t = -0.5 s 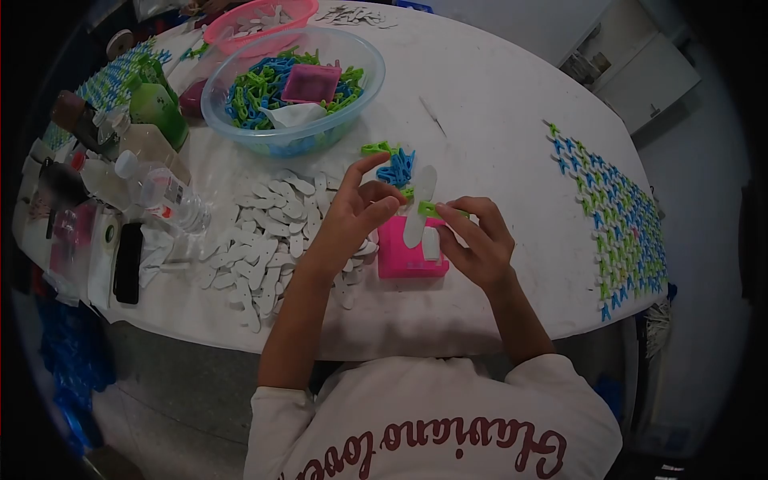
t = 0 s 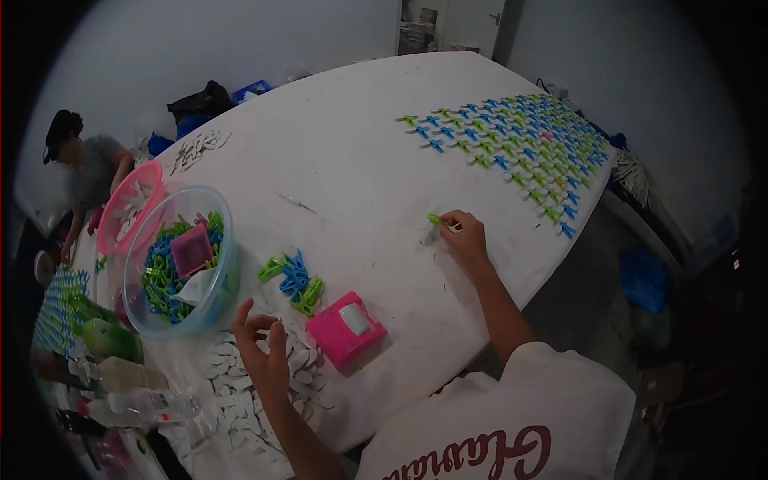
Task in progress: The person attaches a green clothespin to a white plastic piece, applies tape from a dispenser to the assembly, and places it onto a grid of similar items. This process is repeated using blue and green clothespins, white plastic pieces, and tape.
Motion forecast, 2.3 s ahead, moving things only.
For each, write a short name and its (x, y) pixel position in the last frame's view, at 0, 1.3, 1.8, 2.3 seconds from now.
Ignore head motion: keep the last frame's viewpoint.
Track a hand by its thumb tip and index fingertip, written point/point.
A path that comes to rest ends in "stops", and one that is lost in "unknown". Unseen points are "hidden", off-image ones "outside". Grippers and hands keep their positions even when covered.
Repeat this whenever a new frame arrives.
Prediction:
green clothespin clipped to a white plastic piece: (434, 220) (451, 170) (450, 169) (492, 185)
left hand: (275, 323)/(250, 300) (277, 325)/(275, 322) (264, 329)/(264, 329) (264, 332)/(263, 331)
right hand: (440, 225)/(441, 216) (454, 178)/(459, 178) (457, 177)/(462, 177) (494, 193)/(498, 194)

